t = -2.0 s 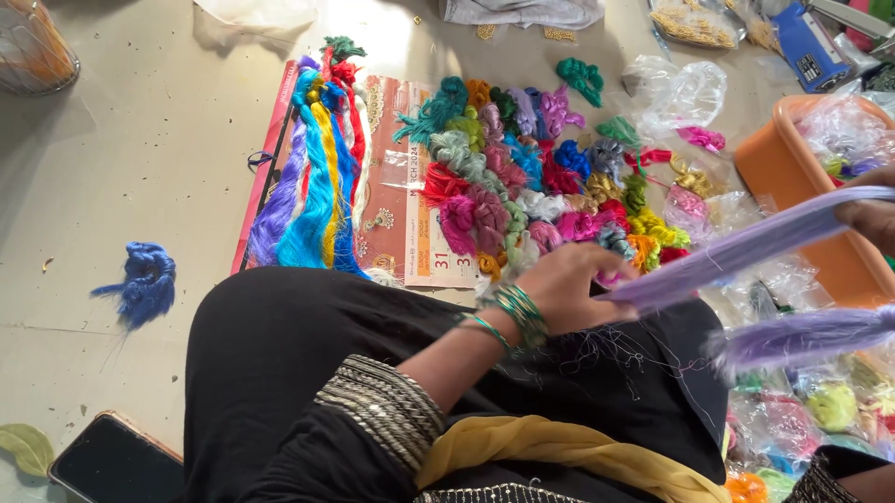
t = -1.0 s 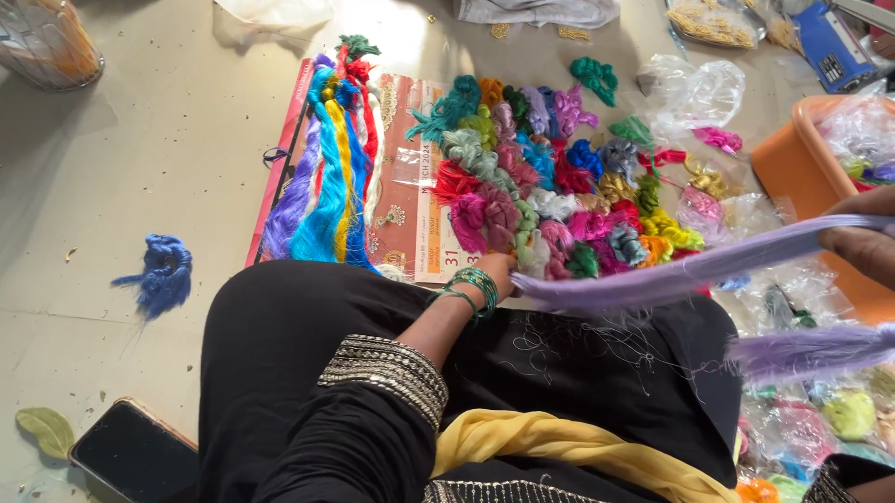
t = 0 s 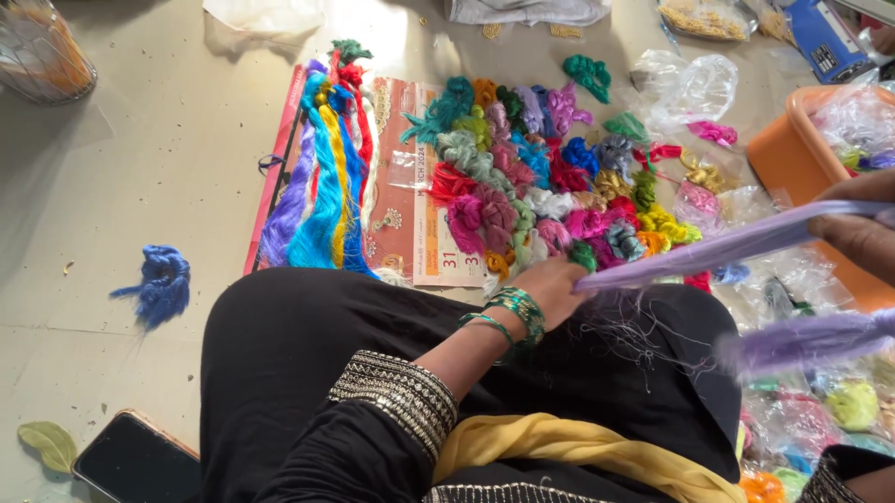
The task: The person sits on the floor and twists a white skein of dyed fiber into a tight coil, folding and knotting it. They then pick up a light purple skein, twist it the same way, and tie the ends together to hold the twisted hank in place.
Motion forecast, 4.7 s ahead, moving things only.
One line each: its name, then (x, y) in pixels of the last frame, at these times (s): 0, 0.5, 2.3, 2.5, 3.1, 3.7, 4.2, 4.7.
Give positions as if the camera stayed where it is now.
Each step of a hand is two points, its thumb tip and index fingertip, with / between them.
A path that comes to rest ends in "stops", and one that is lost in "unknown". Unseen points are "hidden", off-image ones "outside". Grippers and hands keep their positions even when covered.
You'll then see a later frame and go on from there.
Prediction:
light purple fiber skein: (762, 236) (743, 255) (641, 263) (592, 234) (590, 197) (626, 219) (658, 210) (617, 208)
left hand: (594, 291)/(586, 284) (492, 294)/(489, 291) (494, 275)/(499, 256) (507, 247)/(514, 208) (472, 227)/(499, 213) (463, 283)/(465, 282) (506, 235)/(488, 237) (588, 216)/(589, 202)
right hand: (818, 226)/(815, 220) (817, 245)/(819, 240) (671, 228)/(667, 215) (615, 222)/(609, 211) (623, 198)/(627, 181) (684, 205)/(683, 195) (683, 185)/(689, 172) (607, 224)/(612, 206)

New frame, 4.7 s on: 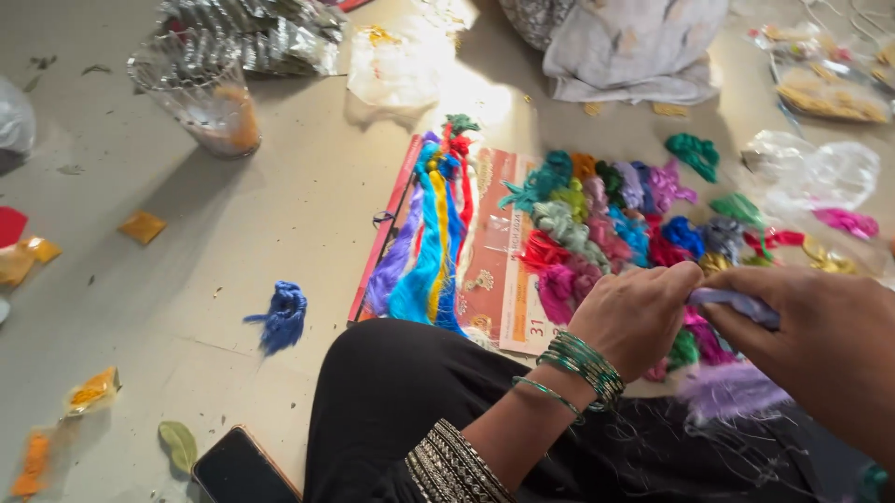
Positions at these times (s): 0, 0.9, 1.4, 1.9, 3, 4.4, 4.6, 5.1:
light purple fiber skein: (720, 298) (762, 285) (786, 299) (716, 297) (762, 285) (735, 307) (737, 295) (714, 275)
left hand: (686, 302)/(688, 288) (531, 308)/(535, 306) (561, 314)/(553, 307) (650, 295)/(681, 217) (580, 328)/(583, 321) (747, 343)/(770, 275) (696, 323)/(704, 330) (606, 290)/(601, 315)
right hand: (708, 313)/(714, 294) (847, 283)/(842, 270) (820, 279)/(824, 260) (755, 285)/(761, 266) (811, 302)/(809, 284) (726, 333)/(717, 312) (750, 312)/(747, 294) (778, 285)/(758, 276)

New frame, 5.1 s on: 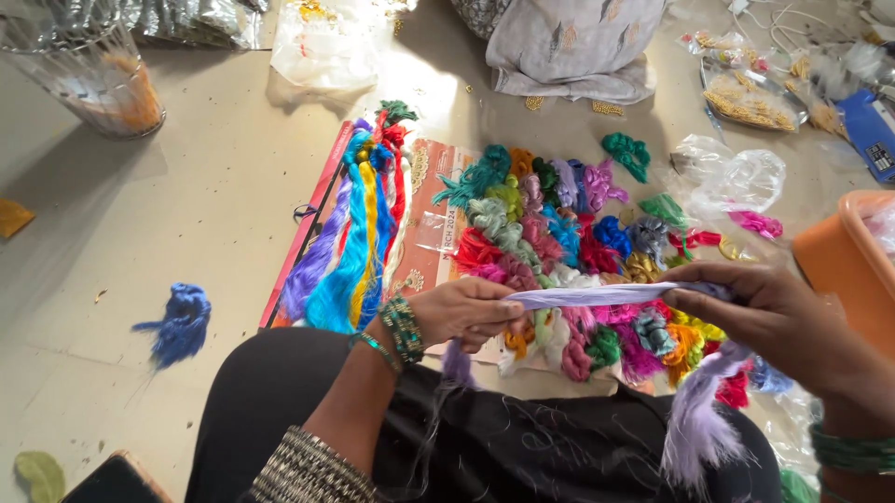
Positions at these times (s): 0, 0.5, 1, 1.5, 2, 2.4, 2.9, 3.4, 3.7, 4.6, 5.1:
light purple fiber skein: (622, 293) (623, 280) (569, 280) (567, 241) (626, 252) (637, 296) (628, 293) (598, 294) (528, 295) (501, 282) (491, 272)
left hand: (520, 308)/(515, 333) (530, 316)/(528, 308) (588, 305)/(580, 229) (512, 264)/(525, 234) (506, 281)/(515, 267) (578, 366)/(592, 265) (618, 307)/(629, 290) (512, 316)/(511, 343) (467, 256)/(478, 278) (512, 289)/(526, 302) (493, 269)/(507, 288)
right hand: (680, 303)/(663, 292) (658, 277)/(648, 264) (560, 290)/(562, 282) (601, 258)/(590, 224) (668, 270)/(656, 239) (677, 288)/(662, 269) (637, 313)/(618, 293) (648, 299)/(635, 291) (581, 349)/(577, 339) (524, 276)/(500, 263) (518, 293)/(505, 265)

